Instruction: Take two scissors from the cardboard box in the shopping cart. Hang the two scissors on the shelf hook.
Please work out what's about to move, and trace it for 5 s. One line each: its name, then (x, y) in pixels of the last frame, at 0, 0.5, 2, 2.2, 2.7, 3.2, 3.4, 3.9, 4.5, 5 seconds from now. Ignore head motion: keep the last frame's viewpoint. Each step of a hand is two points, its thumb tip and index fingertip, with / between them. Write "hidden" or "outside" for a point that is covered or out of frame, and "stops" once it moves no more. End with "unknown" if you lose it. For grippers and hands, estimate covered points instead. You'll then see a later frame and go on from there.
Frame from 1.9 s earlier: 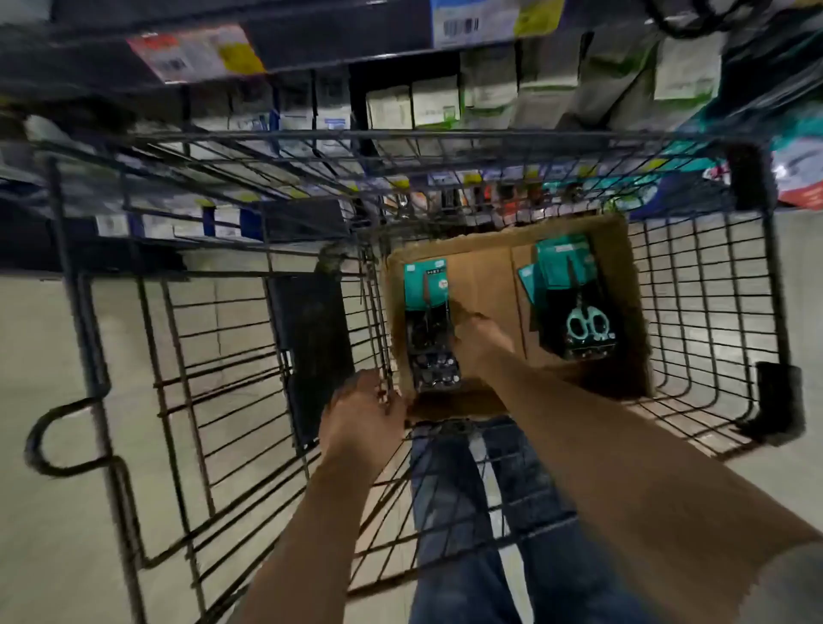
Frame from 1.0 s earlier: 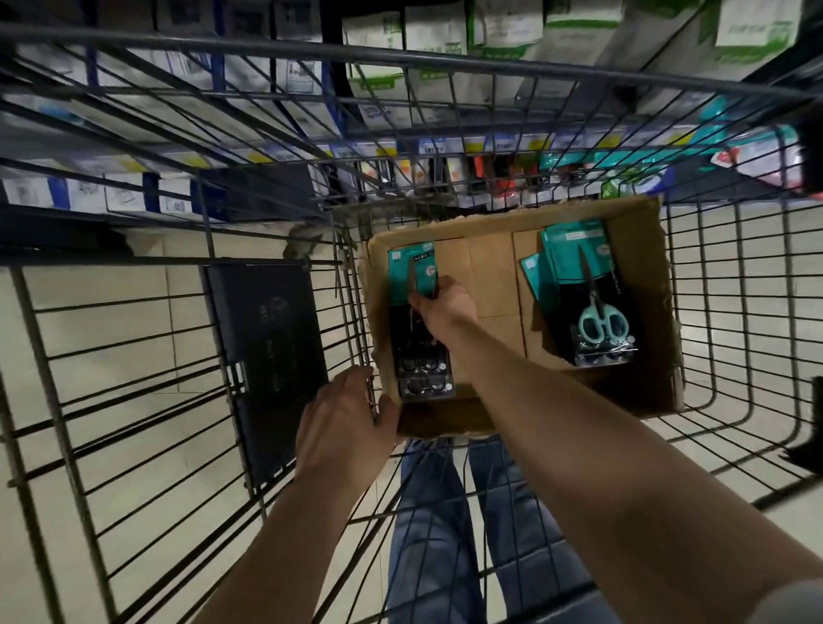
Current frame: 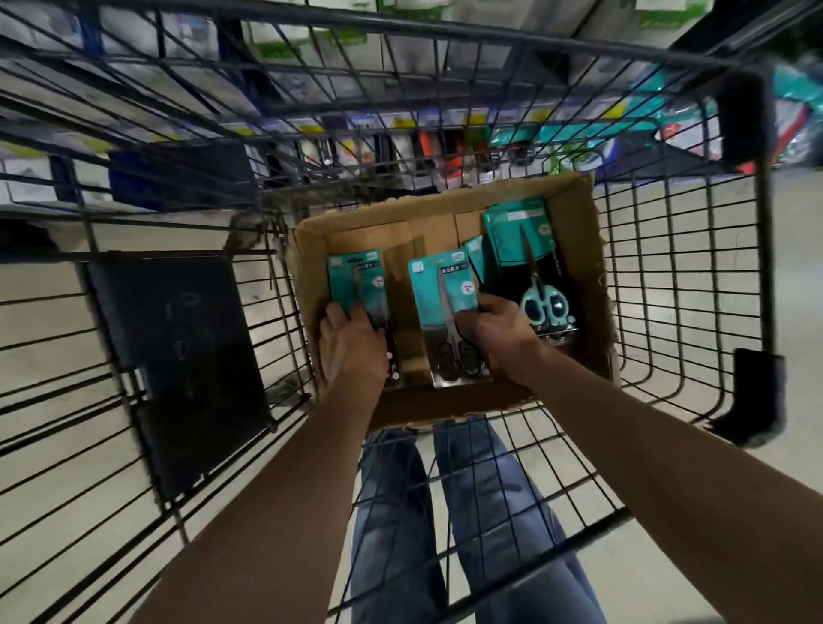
black-handled scissors in teal pack: (449, 318) (449, 323) (568, 316) (662, 326) hidden hidden hidden hidden hidden hidden
black-handled scissors in teal pack: (363, 313) (365, 313) (411, 331) (483, 360) hidden hidden hidden hidden hidden hidden
left hand: (379, 327)/(360, 313) (394, 326)/(340, 286) (388, 346)/(378, 334) (430, 361)/(420, 339) unknown
right hand: (454, 323)/(446, 311) (452, 324)/(446, 315) (585, 330)/(568, 304) (685, 341)/(675, 293) unknown

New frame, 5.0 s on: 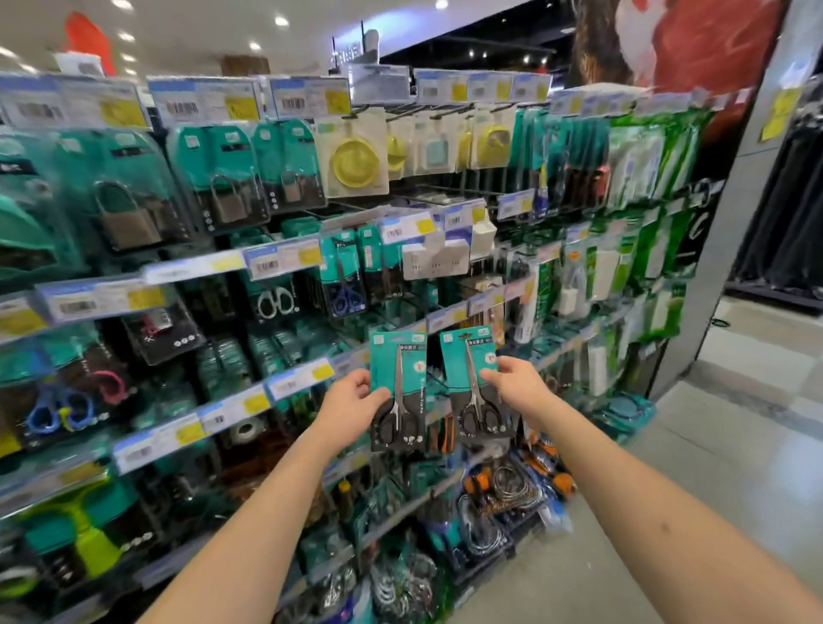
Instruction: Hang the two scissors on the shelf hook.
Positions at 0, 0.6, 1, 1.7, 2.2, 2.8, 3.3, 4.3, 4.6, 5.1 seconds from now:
black-handled scissors in teal pack: (475, 383) (466, 363) (455, 361) (455, 357) (454, 356) (457, 358) (442, 347) (431, 329) hidden hidden
black-handled scissors in teal pack: (399, 391) (419, 374) (419, 383) (424, 387) (427, 391) (427, 390) (434, 394) (438, 372) (436, 361) (436, 359)
left hand: (387, 387)/(386, 382) (417, 373)/(413, 367) (419, 379)/(414, 374) (423, 386)/(420, 381) (425, 389)/(421, 384) (425, 389)/(423, 382) (430, 393)/(425, 390) (435, 369)/(432, 366) (435, 366)/(428, 365) (434, 371)/(426, 375)
right hand: (484, 368)/(481, 367) (470, 355)/(464, 357) (454, 353)/(449, 356) (455, 348)/(446, 349) (453, 343)/(443, 342) (452, 341)/(444, 339) (441, 339)/(441, 343) (456, 378)/(449, 374) (454, 365)/(444, 362) (456, 362)/(448, 361)

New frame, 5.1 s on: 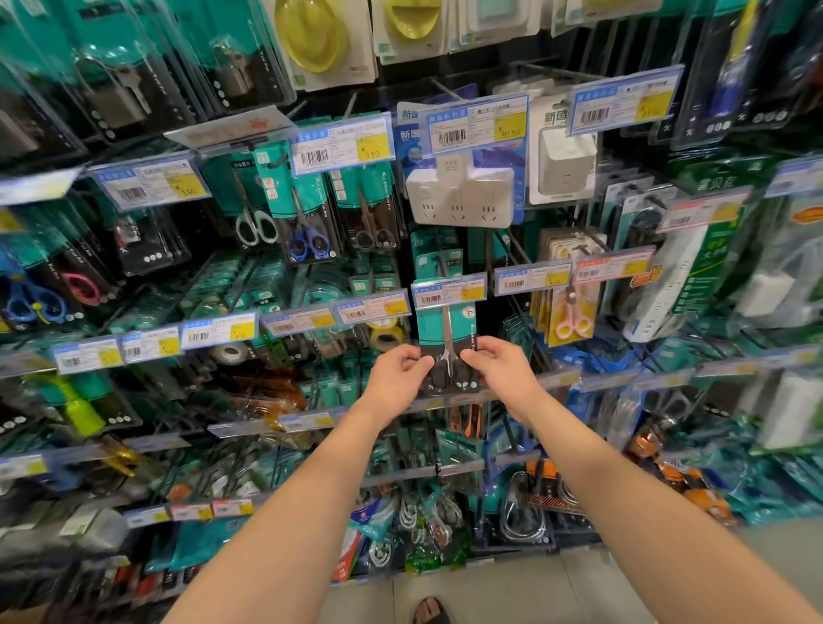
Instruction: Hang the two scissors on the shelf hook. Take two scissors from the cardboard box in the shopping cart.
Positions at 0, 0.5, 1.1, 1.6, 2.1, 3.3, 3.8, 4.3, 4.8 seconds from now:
black-handled scissors in teal pack: (446, 338) (449, 341) (451, 339) (447, 316) (441, 285) hidden hidden hidden hidden
left hand: (429, 355)/(424, 356) (431, 359)/(428, 367) (433, 350)/(432, 355) (428, 329)/(420, 328) (418, 345)/(422, 338) outside outside outside outside
right hand: (463, 354)/(455, 348) (466, 352)/(458, 351) (468, 341)/(459, 340) (458, 326)/(460, 331) (465, 327)/(473, 321) outside outside outside outside

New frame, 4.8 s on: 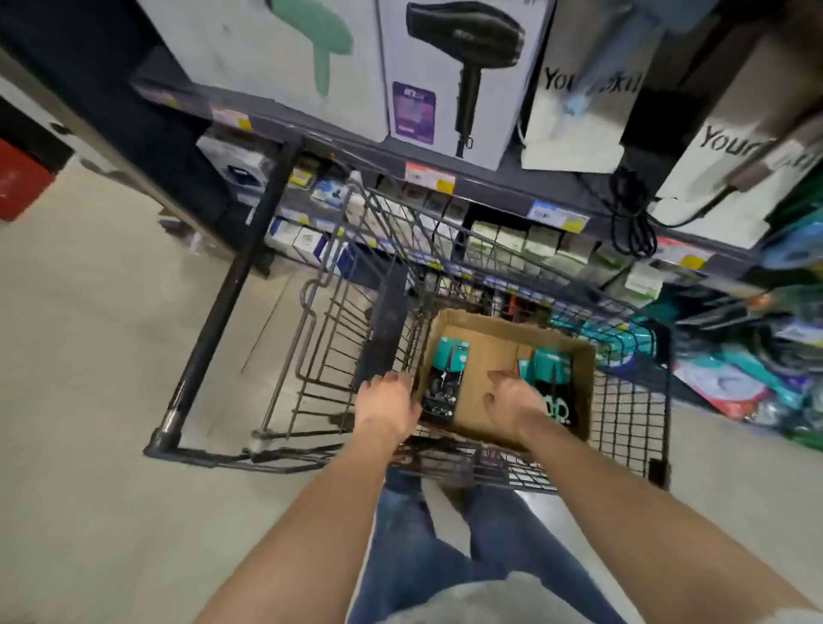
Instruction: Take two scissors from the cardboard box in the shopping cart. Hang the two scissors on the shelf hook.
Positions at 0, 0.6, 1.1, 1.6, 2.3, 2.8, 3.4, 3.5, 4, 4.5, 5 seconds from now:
black-handled scissors in teal pack: (445, 378) (445, 378) (445, 378) (450, 377) (490, 394) (489, 402) (489, 405) (490, 405) (512, 386) (562, 416) outside
black-handled scissors in teal pack: hidden hidden hidden (442, 374) (442, 374) (442, 374) (453, 392) (452, 391) (466, 380) (493, 380) (705, 461)
left hand: (416, 400)/(408, 385) (419, 391)/(414, 381) (421, 398)/(417, 388) (425, 395)/(421, 383) (457, 391)/(448, 375) (455, 394)/(440, 383) (452, 387)/(442, 371) (452, 385)/(447, 378) (468, 381)/(464, 371) (481, 390)/(479, 380) (713, 490)/(704, 460)
right hand: (487, 395)/(488, 374) (470, 388)/(473, 385) (452, 386)/(459, 380) (453, 366)/(460, 361) (495, 390)/(495, 384) (494, 404)/(492, 393) (495, 401)/(492, 397) (495, 400)/(494, 397) (521, 385)/(519, 384) (571, 432)/(571, 424) outside

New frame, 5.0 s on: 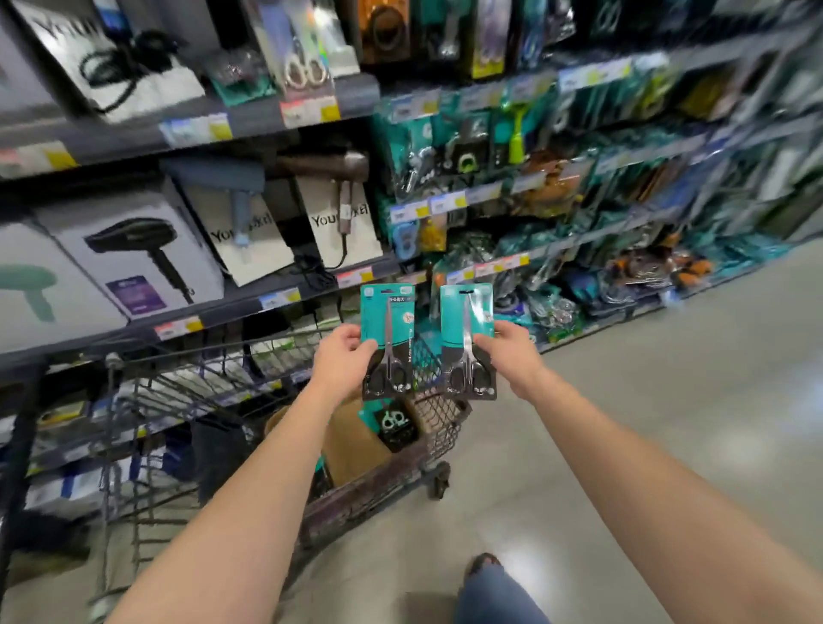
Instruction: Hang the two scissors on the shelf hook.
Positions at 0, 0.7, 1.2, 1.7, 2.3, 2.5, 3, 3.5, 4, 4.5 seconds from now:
black-handled scissors in teal pack: (467, 341) (815, 188) (817, 136) (757, 106) (730, 105) (725, 103) (718, 86) (724, 86) (727, 84) (704, 87)
black-handled scissors in teal pack: (387, 341) (696, 192) (717, 137) (687, 115) (688, 106) (688, 109) (691, 112) (694, 113) stops
left hand: (374, 341)/(368, 335) (687, 190)/(682, 186) (709, 131)/(703, 131) (676, 111)/(674, 111) (680, 102)/(676, 102) (681, 107)/(675, 108) (683, 113)/(681, 111) (683, 113)/(683, 111) (685, 117)/(682, 117) (684, 120)/(677, 123)
right hand: (475, 341)/(472, 335) (804, 189)/(803, 182) (817, 134)/(808, 133) (756, 106)/(752, 106) (726, 110)/(719, 112) (718, 112)/(709, 113) (705, 90)/(696, 91) (709, 87)/(700, 87) (710, 86)/(703, 87) (687, 111)/(685, 113)

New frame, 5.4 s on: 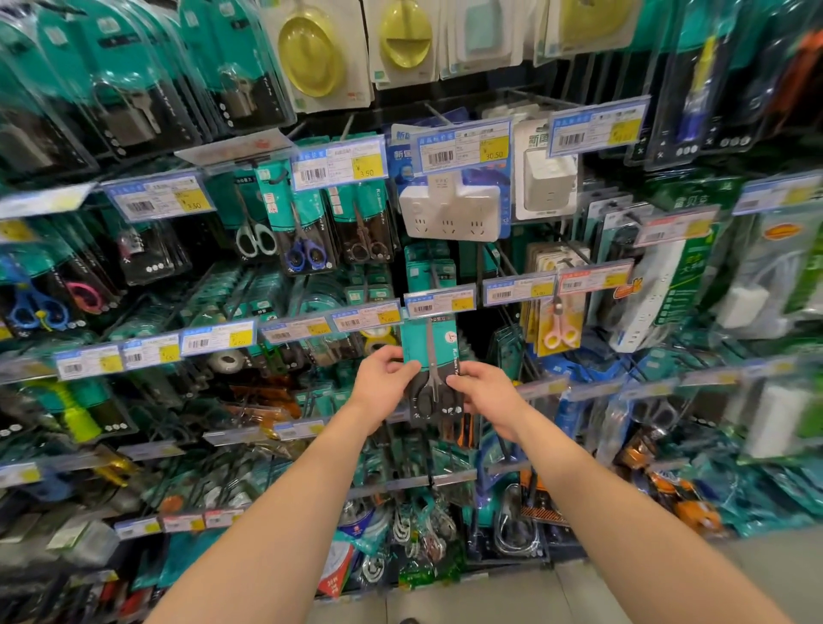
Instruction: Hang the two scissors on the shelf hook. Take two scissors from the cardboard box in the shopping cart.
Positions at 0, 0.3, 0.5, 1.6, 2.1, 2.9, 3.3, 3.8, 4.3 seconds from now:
black-handled scissors in teal pack: (432, 364) (436, 357) (437, 352) (433, 311) (430, 307) hidden hidden hidden hidden
left hand: (417, 362)/(415, 357) (420, 362)/(418, 356) (419, 359)/(417, 355) (393, 355)/(393, 348) (337, 412)/(333, 391) outside outside outside outside
right hand: (450, 380)/(441, 380) (455, 373)/(442, 364) (455, 370)/(444, 360) (451, 339)/(460, 345) (393, 402)/(392, 383) outside outside outside outside

